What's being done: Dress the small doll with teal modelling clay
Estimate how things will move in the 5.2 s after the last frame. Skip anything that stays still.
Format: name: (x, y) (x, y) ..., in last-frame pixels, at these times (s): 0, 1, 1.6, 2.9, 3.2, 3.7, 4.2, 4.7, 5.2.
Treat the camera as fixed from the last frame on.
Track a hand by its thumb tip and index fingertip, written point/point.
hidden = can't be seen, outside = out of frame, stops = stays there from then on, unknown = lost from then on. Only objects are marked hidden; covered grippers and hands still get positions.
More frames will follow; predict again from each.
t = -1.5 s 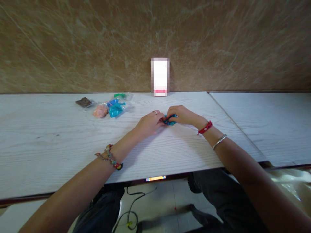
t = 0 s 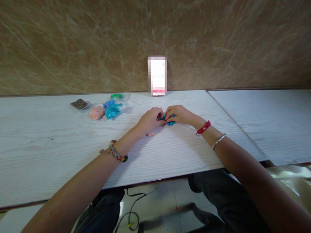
small doll with teal clay dress: (167, 120) (170, 120) (166, 119) (166, 121) (168, 118) (168, 113) (166, 117) (167, 113) (166, 114)
left hand: (165, 122)/(161, 120) (166, 123)/(164, 119) (168, 125)/(165, 119) (167, 125)/(163, 117) (158, 113)/(156, 108) (164, 120)/(164, 114) (164, 122)/(164, 120) stops
right hand: (167, 121)/(165, 123) (170, 120)/(167, 123) (171, 123)/(169, 126) (170, 121)/(166, 123) (173, 111)/(174, 112) (171, 109)/(167, 95) (170, 122)/(161, 105) (169, 121)/(165, 114) (170, 120)/(164, 107)

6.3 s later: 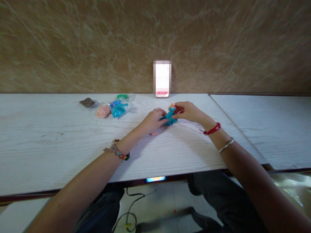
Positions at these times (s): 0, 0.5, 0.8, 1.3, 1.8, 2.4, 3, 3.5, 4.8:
small doll with teal clay dress: (170, 116) (171, 116) (170, 117) (170, 118) (171, 117) (171, 117) (171, 118) (170, 117) (175, 108)
left hand: (167, 120)/(167, 117) (169, 124)/(168, 120) (168, 126)/(169, 122) (169, 128)/(170, 123) (170, 128)/(168, 123) (169, 127)/(169, 124) (167, 125)/(168, 122) (167, 126)/(168, 122) (160, 104)/(158, 109)
right hand: (172, 118)/(171, 113) (173, 118)/(171, 114) (173, 119)/(171, 115) (174, 125)/(169, 120) (173, 125)/(171, 122) (174, 127)/(172, 120) (173, 125)/(171, 122) (173, 125)/(172, 121) (172, 111)/(171, 107)

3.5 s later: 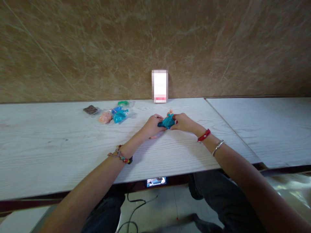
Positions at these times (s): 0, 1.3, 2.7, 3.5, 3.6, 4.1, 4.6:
small doll with teal clay dress: (168, 121) (172, 113) (168, 124) stops
left hand: (165, 129)/(166, 126) (158, 109)/(157, 114) (158, 125)/(162, 123) (163, 127)/(168, 123) (163, 128)/(168, 124) stops
right hand: (172, 129)/(170, 124) (170, 116)/(169, 112) (174, 122)/(170, 122) (173, 123)/(171, 124) (173, 123)/(172, 124) (172, 121)/(173, 123) (174, 119)/(169, 121)

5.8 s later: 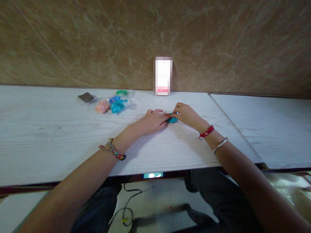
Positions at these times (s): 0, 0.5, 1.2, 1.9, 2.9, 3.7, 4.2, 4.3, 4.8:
small peach clay strip: hidden hidden hidden hidden hidden hidden (159, 115) (161, 114) (166, 111)
right hand: (172, 114)/(172, 115) (173, 114)/(174, 115) (175, 113)/(175, 115) (182, 115)/(175, 120) (182, 113)/(172, 116) (183, 106)/(175, 108) (164, 118)/(162, 119) (165, 116)/(165, 117) (170, 112)/(169, 113)

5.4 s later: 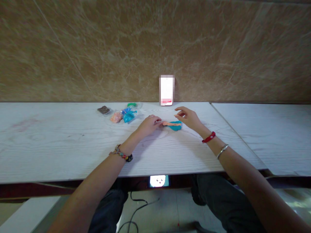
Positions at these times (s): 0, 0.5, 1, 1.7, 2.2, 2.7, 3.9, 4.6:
left hand: (162, 122)/(162, 122) (160, 122)/(161, 122) (160, 122)/(160, 123) (159, 122)/(159, 123) (158, 122)/(159, 123) (157, 121)/(160, 123) (144, 120)/(150, 120) (146, 119)/(150, 120)
right hand: (176, 116)/(174, 112) (173, 120)/(172, 122) (175, 115)/(173, 117) (171, 120)/(173, 121) (171, 120)/(169, 121) (170, 119)/(169, 121) (166, 141)/(161, 137) (164, 144)/(159, 141)

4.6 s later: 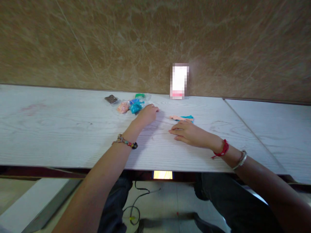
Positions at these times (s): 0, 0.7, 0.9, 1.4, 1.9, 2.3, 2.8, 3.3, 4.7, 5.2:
small doll with teal clay dress: (182, 118) (182, 118) (182, 118) (182, 118) (182, 118) (182, 118) (182, 119) (181, 117) (182, 113) (184, 112)
left hand: (154, 111)/(158, 112) (155, 112)/(158, 112) (155, 112)/(158, 111) (155, 112)/(158, 112) (154, 113)/(158, 112) (155, 113)/(158, 111) (171, 122)/(174, 114) (173, 111)/(173, 112) (180, 123)/(182, 113) (185, 124)/(185, 109)
right hand: (174, 138)/(169, 135) (175, 136)/(171, 136) (173, 133)/(171, 134) (173, 133)/(173, 135) (174, 132)/(173, 133) (176, 133)/(174, 134) (193, 107)/(187, 104) (188, 112)/(186, 110) (183, 118)/(183, 109) (184, 116)/(184, 107)

